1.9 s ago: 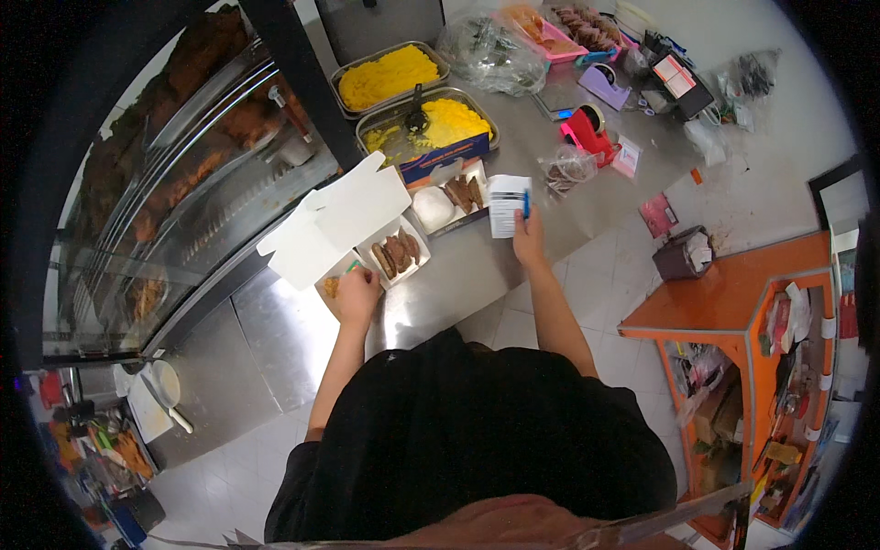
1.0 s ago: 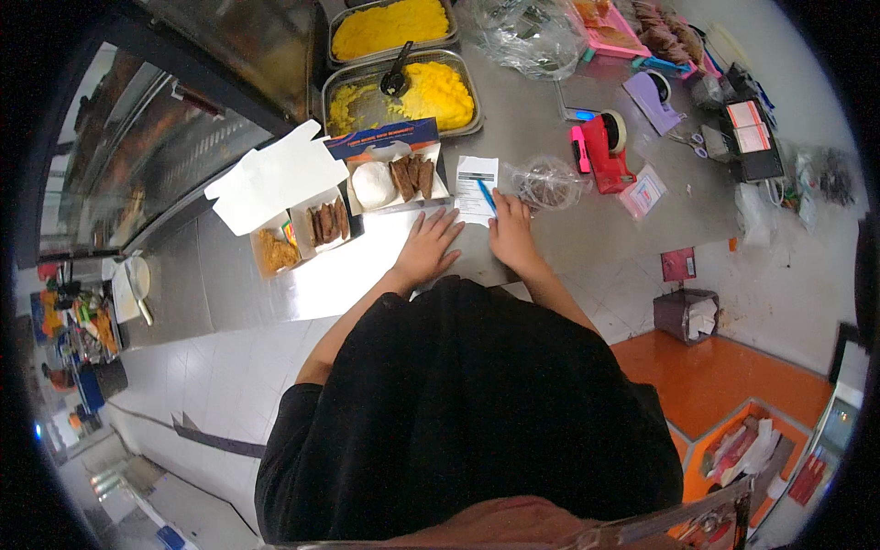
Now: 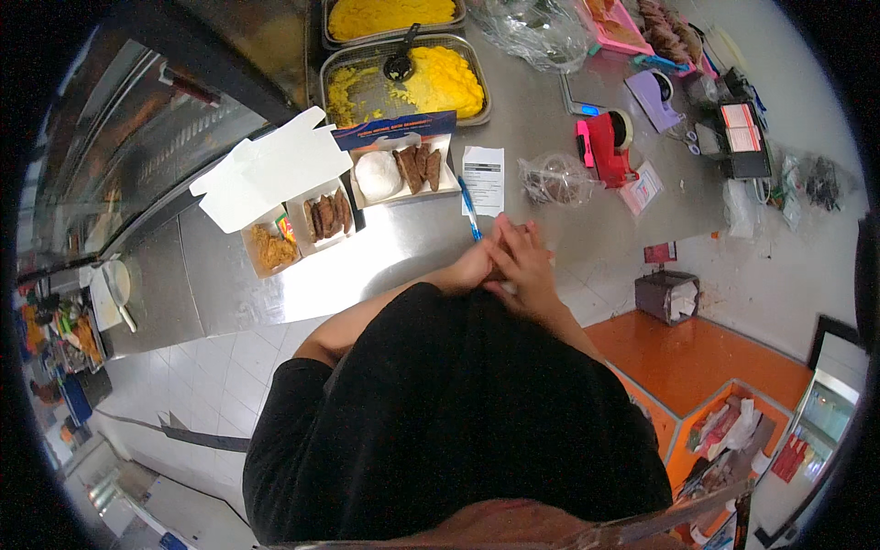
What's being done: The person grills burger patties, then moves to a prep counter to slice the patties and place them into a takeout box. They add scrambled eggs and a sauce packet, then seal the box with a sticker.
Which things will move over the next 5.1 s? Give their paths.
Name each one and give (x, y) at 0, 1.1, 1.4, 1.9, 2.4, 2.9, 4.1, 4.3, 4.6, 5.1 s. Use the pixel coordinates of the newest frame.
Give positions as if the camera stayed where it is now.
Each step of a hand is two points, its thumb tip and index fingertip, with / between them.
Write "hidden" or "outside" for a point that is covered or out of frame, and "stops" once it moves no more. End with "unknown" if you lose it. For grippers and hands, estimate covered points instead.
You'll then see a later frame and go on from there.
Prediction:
blue printed takeout box: (400, 164) (407, 176) (417, 175) stops
black scoop: (399, 63) (403, 71) (436, 66) (449, 108) (445, 101) (399, 69) (440, 99) (439, 97) (430, 92) (420, 108)
left hand: (509, 249)/(521, 238) (397, 160)/(393, 134) (397, 180)/(399, 168) (398, 181)/(406, 163) stops
right hand: (485, 283)/(488, 239) (412, 53)/(409, 51) (457, 78)/(457, 80) (463, 132)/(468, 129) (449, 108)/(457, 108) (428, 79)/(429, 78) (454, 115)/(460, 113) (456, 111)/(465, 108) (451, 103)/(454, 96) (432, 118)/(441, 116)

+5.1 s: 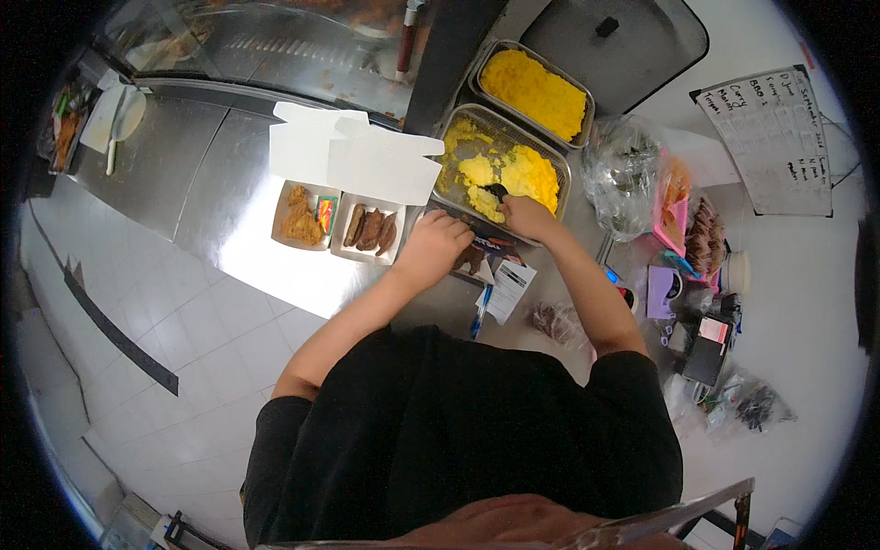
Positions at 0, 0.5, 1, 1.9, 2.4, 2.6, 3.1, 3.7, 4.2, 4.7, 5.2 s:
blue printed takeout box: (469, 253) (468, 253) (464, 252) (471, 253) (468, 250) (467, 247) (456, 239) (461, 247) (469, 255) stops
black scoop: (496, 192) (485, 171) (478, 176) (508, 202) (498, 206) (511, 206) (536, 239) (497, 254) (515, 191) (511, 212) (496, 215)
portion of scrambled eggs: hidden hidden hidden (499, 212) (495, 215) (504, 210) (531, 239) (466, 271) stops
left hand: (455, 248)/(469, 236) (453, 246)/(468, 234) (451, 246)/(467, 235) (462, 243)/(474, 231) (460, 241)/(471, 228) (466, 231)/(479, 209) (434, 275)/(442, 258) (435, 270)/(446, 248) (444, 251)/(464, 239) (442, 251)/(464, 239) (451, 251)/(469, 238)
right hand: (499, 207)/(505, 209) (496, 186)/(496, 188) (483, 201)/(484, 195) (509, 225)/(520, 220) (502, 240)/(519, 220) (511, 227)/(527, 219) (552, 259)/(539, 269) (501, 283)/(499, 275) (529, 213)/(531, 205) (526, 230)/(527, 228) (513, 227)/(513, 225)

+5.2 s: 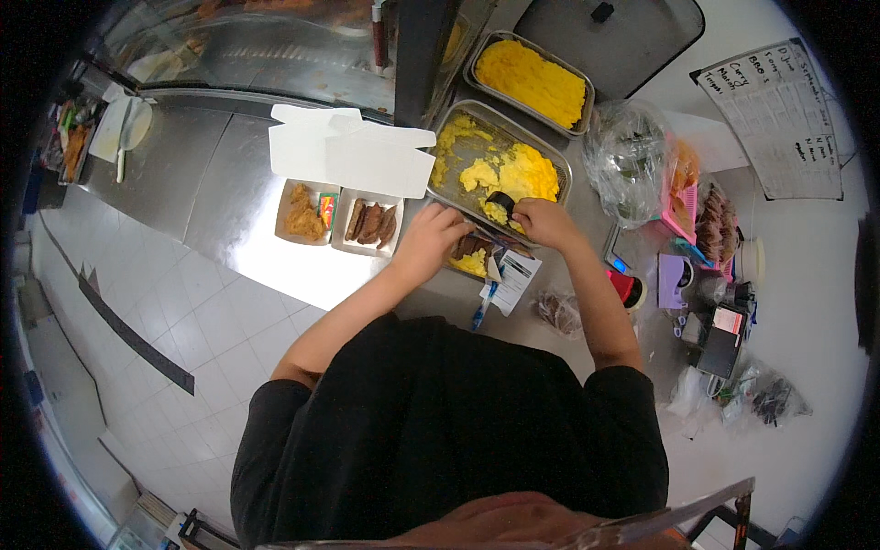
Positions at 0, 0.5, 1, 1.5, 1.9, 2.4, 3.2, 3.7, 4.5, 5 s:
black scoop: (500, 205) (540, 184) (483, 256) (529, 231) (512, 194) stops
small packet of greens: hidden hidden hidden hidden hidden (615, 168) (453, 233) (435, 236) (453, 238) (453, 238)
brown sauce packet: hidden hidden hidden hidden hidden hidden hidden hidden (725, 256) (579, 315)
left hand: (452, 241)/(470, 227) (455, 245)/(461, 218) (439, 280)/(438, 271) (423, 278)/(427, 267) (385, 290)/(391, 277) (379, 292)/(383, 283) (456, 232)/(450, 225) (432, 232)/(411, 215) (427, 264)/(419, 253) (565, 333)/(562, 285)
right hand: (517, 216)/(517, 215) (560, 204)/(549, 209) (489, 284)/(494, 275) (529, 267)/(527, 262) (608, 174)/(610, 169) (628, 158)/(632, 165) (616, 292)/(620, 277) (696, 265)/(700, 260) (724, 263)/(729, 265) (612, 301)/(604, 290)

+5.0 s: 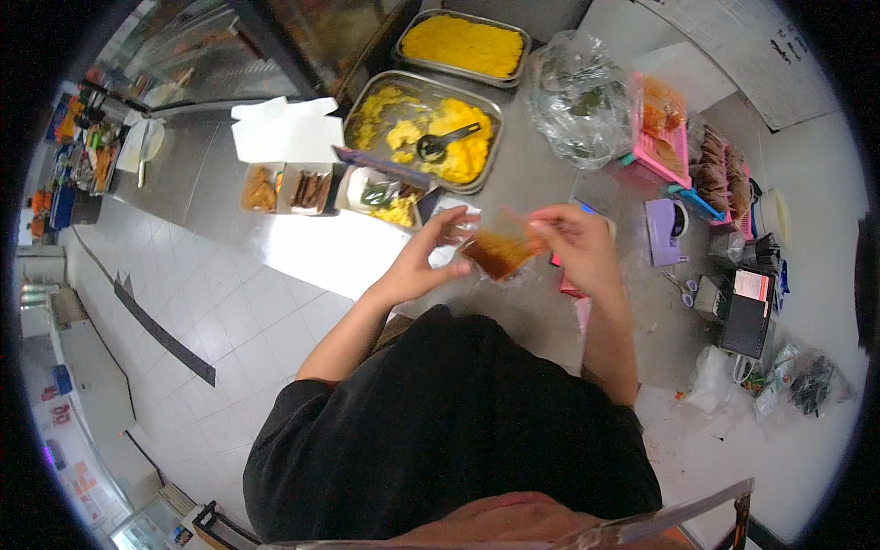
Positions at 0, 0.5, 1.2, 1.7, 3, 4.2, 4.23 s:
white order receipt: (451, 227) (451, 227) (448, 253) (438, 254) (425, 255) stops
blue pen: (424, 250) (426, 247) (463, 269) (457, 297) (438, 303) (443, 310) (441, 311)
brown sauce packet: (500, 249) (380, 187) (393, 193) stops
left hand: (472, 265)/(467, 212) (377, 189)/(366, 176) (394, 217)/(388, 199) (429, 311)/(439, 287) stops
right hand: (535, 226)/(528, 217) (419, 273)/(424, 255) (464, 288)/(463, 271) (451, 297)/(453, 290) (439, 302)/(442, 296) (443, 309)/(447, 305) (442, 310)/(446, 305)

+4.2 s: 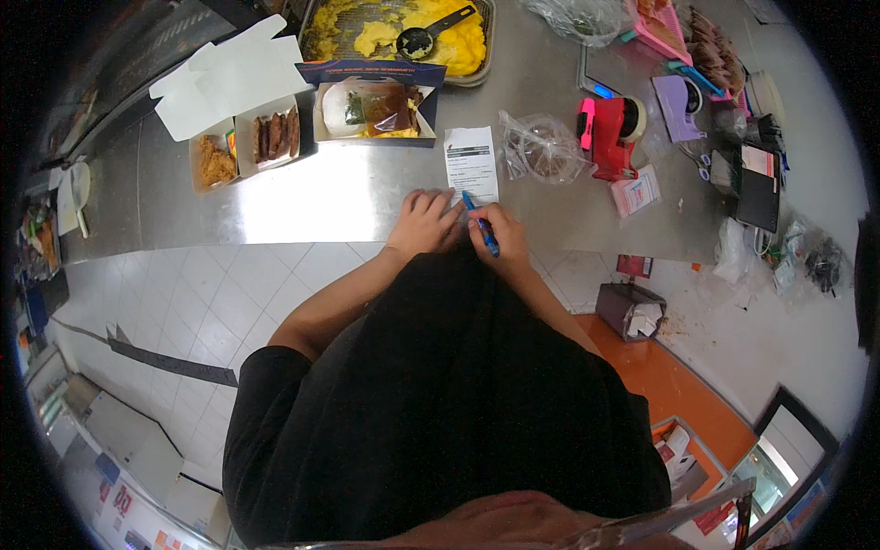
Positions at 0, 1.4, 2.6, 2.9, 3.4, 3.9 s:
blue pen: (480, 223) (469, 183) stops
blue printed takeout box: (374, 104) (374, 104) (384, 178) (374, 170) (373, 181) (383, 159)
left hand: (455, 226)/(461, 201) (328, 128)/(306, 131) (318, 205)/(317, 181) (368, 195)/(388, 181) (310, 192)/(325, 185) (353, 210)/(331, 138)
right hand: (474, 221)/(478, 214) (440, 146)/(450, 119) (453, 175)/(435, 144) (450, 166)/(442, 120) (447, 194)/(435, 174) (489, 148)/(500, 119)

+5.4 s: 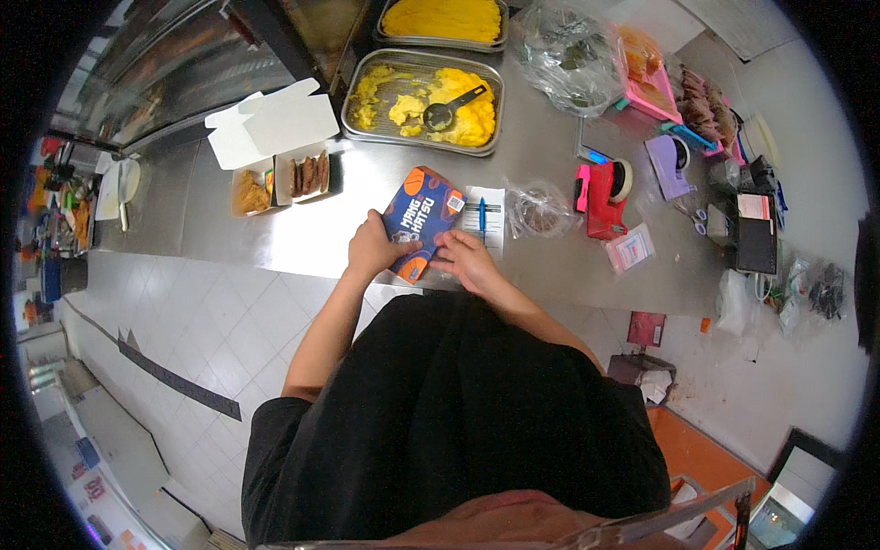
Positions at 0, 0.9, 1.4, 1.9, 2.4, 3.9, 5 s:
blue printed takeout box: (418, 223) (378, 225) (404, 221) (393, 239) stops
white box of sliced patties: (307, 175) (307, 175) (308, 177) (340, 190) (399, 220) (405, 207) (400, 229)
left hand: (418, 247)/(377, 225) (363, 238)/(385, 230) (288, 199)/(276, 215) (332, 223)/(327, 218) (345, 178)/(334, 171) (370, 211)/(364, 194) (379, 196)/(350, 181)
right hand: (446, 237)/(439, 240) (398, 233)/(405, 233) (426, 234)/(429, 223) (435, 203)/(440, 177) (390, 154)/(412, 135) (369, 198)/(370, 191) (427, 156)/(429, 150)

